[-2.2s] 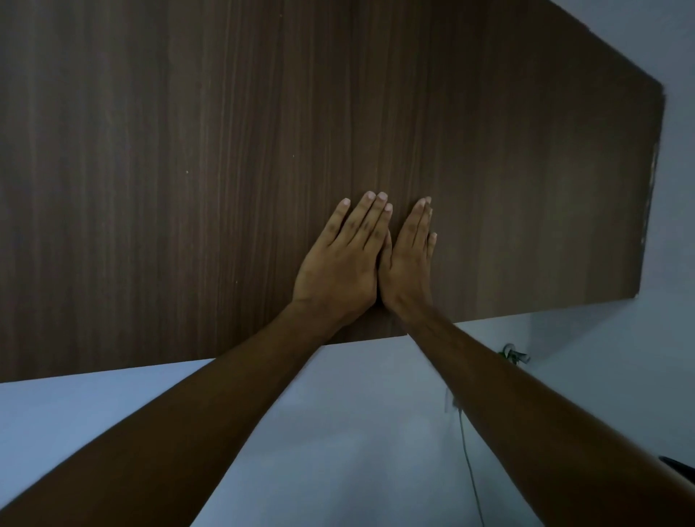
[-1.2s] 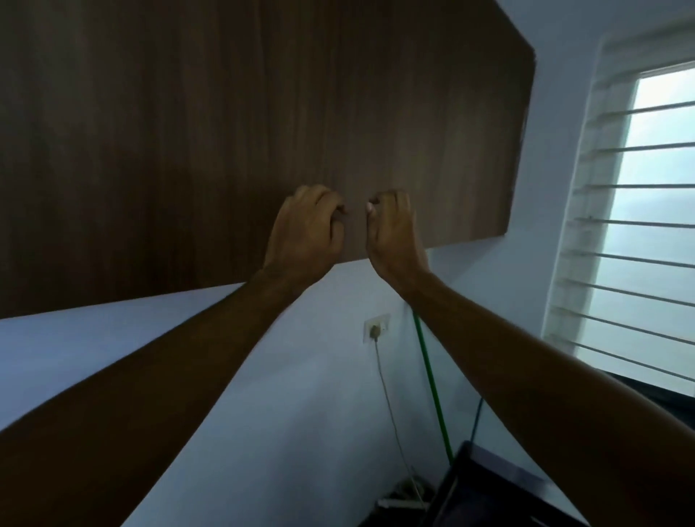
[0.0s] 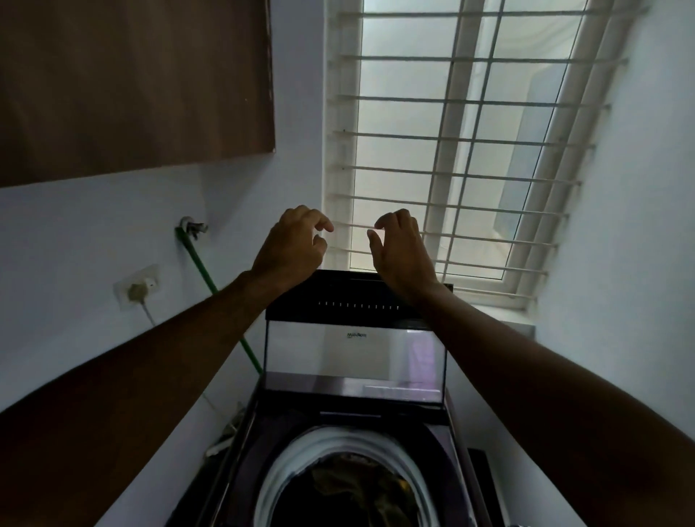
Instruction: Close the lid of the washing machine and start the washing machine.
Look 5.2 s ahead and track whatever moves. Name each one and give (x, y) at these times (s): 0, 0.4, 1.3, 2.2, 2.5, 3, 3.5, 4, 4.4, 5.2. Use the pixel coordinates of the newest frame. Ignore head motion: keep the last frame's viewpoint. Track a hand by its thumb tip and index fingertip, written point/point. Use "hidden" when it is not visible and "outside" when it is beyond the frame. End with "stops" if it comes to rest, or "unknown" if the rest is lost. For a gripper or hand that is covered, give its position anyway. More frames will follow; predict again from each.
glass washing machine lid with black frame: (355, 337) (357, 333) (351, 342) (353, 351) (356, 360) (357, 396) (355, 429) (356, 445) (358, 448) (346, 485)
left hand: (320, 235)/(329, 226) (348, 264)/(354, 260) (353, 267)/(350, 278) (366, 299)/(341, 317) (362, 327)/(338, 340) (349, 419)/(334, 409) (342, 500)/(327, 501) outside outside (252, 390)/(251, 385)
right hand: (372, 231)/(379, 227) (375, 268)/(380, 252) (357, 272)/(361, 278) (346, 313)/(363, 318) (343, 350)/(358, 355) (337, 448)/(344, 415) outside/(348, 494) outside outside (276, 388)/(282, 384)

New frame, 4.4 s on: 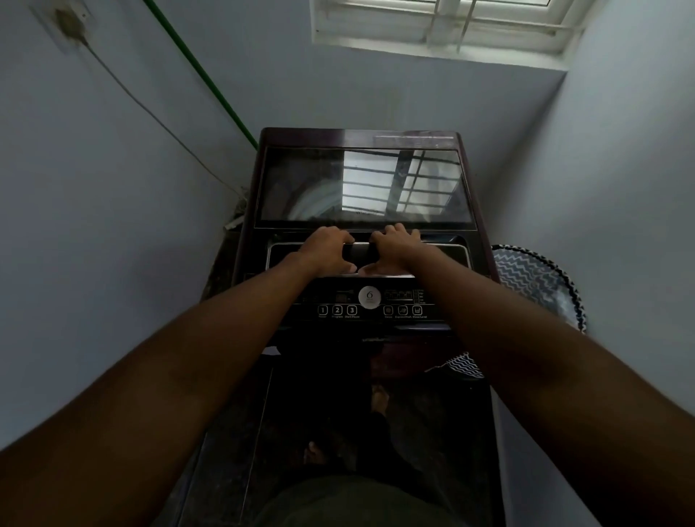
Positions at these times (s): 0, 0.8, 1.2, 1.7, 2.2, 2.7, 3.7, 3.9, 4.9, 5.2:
left hand: (356, 266)/(351, 238) (264, 111)/(261, 110) outside outside outside (65, 6)/outside outside outside outside outside/(270, 5)
right hand: (359, 273)/(374, 242) (291, 109)/(296, 109) outside outside outside (78, 20)/(84, 19) (78, 11)/(83, 15) (101, 6)/(94, 0) outside (316, 19)/outside

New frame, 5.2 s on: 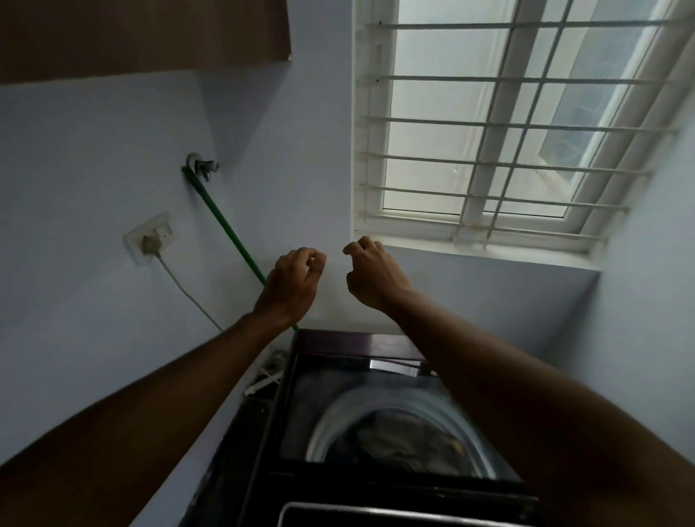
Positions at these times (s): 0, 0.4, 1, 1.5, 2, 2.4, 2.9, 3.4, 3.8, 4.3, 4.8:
left hand: (321, 254)/(317, 260) (357, 305)/(353, 308) (366, 394)/(365, 389) outside outside outside outside outside outside stops
right hand: (358, 272)/(348, 247) (388, 317)/(378, 289) (380, 410)/(380, 389) outside/(365, 519) outside outside outside outside outside outside outside

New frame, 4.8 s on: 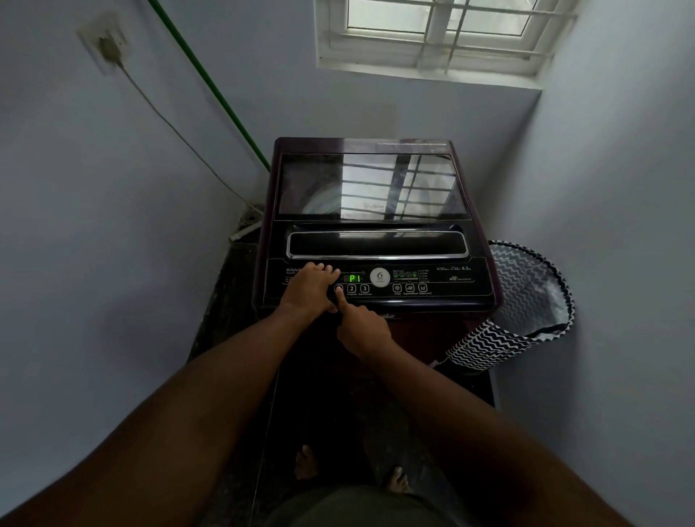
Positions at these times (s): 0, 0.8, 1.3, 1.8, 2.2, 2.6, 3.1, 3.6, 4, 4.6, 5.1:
left hand: (337, 308)/(337, 264) (345, 306)/(338, 266) (350, 299)/(351, 260) (349, 301)/(356, 260) (352, 307)/(357, 261) (352, 304)/(354, 257) (352, 303)/(355, 254) (351, 306)/(354, 253) (364, 302)/(358, 254) (371, 311)/(355, 252) (376, 311)/(360, 249)
right hand: (344, 326)/(340, 284) (353, 313)/(347, 285) (356, 311)/(352, 288) (353, 293)/(359, 298) (359, 295)/(362, 296) (364, 323)/(354, 283) (362, 309)/(355, 291) (369, 322)/(360, 282) (367, 323)/(365, 284) (365, 304)/(363, 281) (364, 299)/(369, 291)

